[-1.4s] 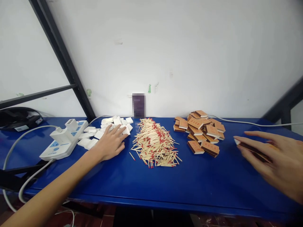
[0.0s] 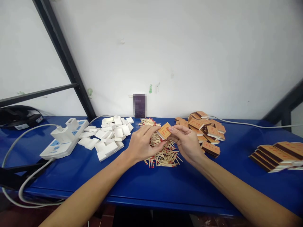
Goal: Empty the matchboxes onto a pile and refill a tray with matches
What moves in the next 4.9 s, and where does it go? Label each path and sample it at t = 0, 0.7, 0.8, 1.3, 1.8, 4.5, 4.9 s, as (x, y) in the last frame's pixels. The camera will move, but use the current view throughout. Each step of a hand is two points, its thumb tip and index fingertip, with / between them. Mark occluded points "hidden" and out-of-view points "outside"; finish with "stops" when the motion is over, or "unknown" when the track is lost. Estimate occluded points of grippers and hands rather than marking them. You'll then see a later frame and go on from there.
orange matchbox sleeve: (164, 131) (164, 130) (164, 130) (169, 128) (195, 121) hidden hidden
orange matchbox sleeve: hidden hidden hidden hidden hidden (209, 139) (178, 128)
left hand: (164, 141)/(162, 128) (162, 138)/(161, 124) (162, 138)/(160, 125) (161, 137)/(159, 127) (158, 135)/(156, 128) (119, 103)/(122, 106) (175, 168)/(179, 162)
right hand: (169, 128)/(171, 129) (169, 129)/(170, 130) (167, 128)/(170, 131) (170, 124)/(175, 129) (197, 120)/(198, 112) (205, 138)/(202, 129) (178, 126)/(179, 123)

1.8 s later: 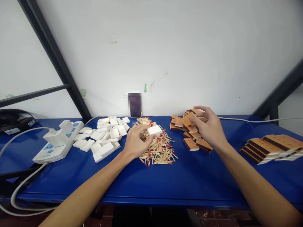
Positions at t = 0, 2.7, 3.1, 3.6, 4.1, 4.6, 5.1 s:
orange matchbox sleeve: hidden (202, 136) (172, 126) (172, 127) (170, 128) (162, 130) (157, 123)
left hand: (153, 134)/(152, 127) (113, 103)/(117, 106) (170, 165)/(174, 159) (171, 156)/(169, 152) (164, 146)/(168, 140) (161, 136)/(161, 127) (156, 129)/(155, 119)
right hand: (191, 118)/(192, 109) (198, 135)/(196, 127) (172, 124)/(173, 121) (175, 126)/(178, 125) (174, 126)/(176, 127) (167, 128)/(167, 129) (160, 122)/(161, 121)

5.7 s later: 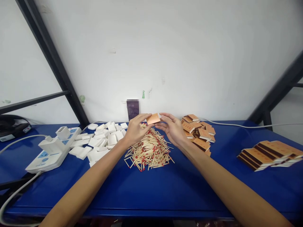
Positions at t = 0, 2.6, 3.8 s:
orange matchbox sleeve: hidden (259, 157) (159, 120)
left hand: (153, 126)/(152, 116) (114, 124)/(113, 124) (153, 127)/(152, 118)
right hand: (160, 117)/(159, 115) (256, 162)/(250, 155) (161, 119)/(163, 121)

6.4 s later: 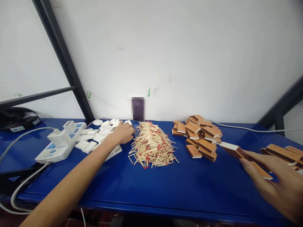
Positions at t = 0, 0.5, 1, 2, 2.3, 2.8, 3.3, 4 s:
orange matchbox sleeve: hidden (177, 129) (165, 122) (170, 121) (181, 114) (200, 118) hidden hidden
white matchbox tray: hidden hidden (160, 120) (157, 123) (155, 124) (130, 124) hidden hidden
orange matchbox sleeve: (260, 171) (260, 171) (260, 171) (260, 171) (260, 171) (260, 171) (260, 171) (248, 168)
left hand: (133, 136)/(132, 137) (156, 126)/(158, 118) (162, 127)/(161, 118) (154, 128)/(151, 124) (152, 127)/(149, 125) (128, 124)/(124, 123) (137, 122)/(136, 122) (130, 134)/(132, 131)

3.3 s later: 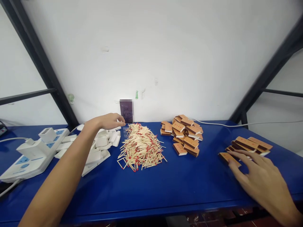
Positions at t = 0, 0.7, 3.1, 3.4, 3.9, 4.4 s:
orange matchbox sleeve: (229, 158) (222, 159) (188, 118) (186, 121) stops
white matchbox tray: hidden hidden (140, 119) (124, 119) hidden hidden
left hand: (125, 125)/(124, 124) (118, 138)/(120, 134) (137, 122)/(138, 118) (122, 122)/(122, 116) (113, 125)/(108, 121) (121, 126)/(123, 124)
right hand: (229, 160)/(227, 154) (221, 163)/(220, 157) (190, 118)/(194, 115) (200, 122)/(202, 116) unknown

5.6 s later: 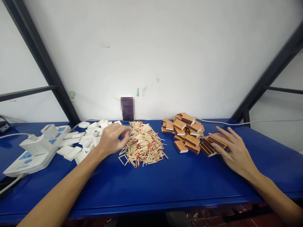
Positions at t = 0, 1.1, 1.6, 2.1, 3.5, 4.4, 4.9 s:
orange matchbox sleeve: hidden (146, 126) (149, 126) (171, 114) hidden hidden hidden
orange matchbox sleeve: hidden (214, 143) (214, 143) (214, 143) (210, 144) (154, 159) (161, 163)
white matchbox tray: hidden hidden hidden hidden hidden (146, 161) (141, 170)
left hand: (126, 132)/(130, 132) (140, 133)/(139, 122) (141, 132)/(139, 124) (139, 131)/(136, 128) (75, 156)/(75, 146) (145, 170)/(141, 161) (138, 173)/(137, 165)
right hand: (214, 144)/(209, 135) (148, 126)/(153, 124) (151, 127)/(151, 128) (174, 112)/(176, 109) (213, 150)/(211, 140) (158, 160)/(159, 159) (166, 163)/(165, 164)

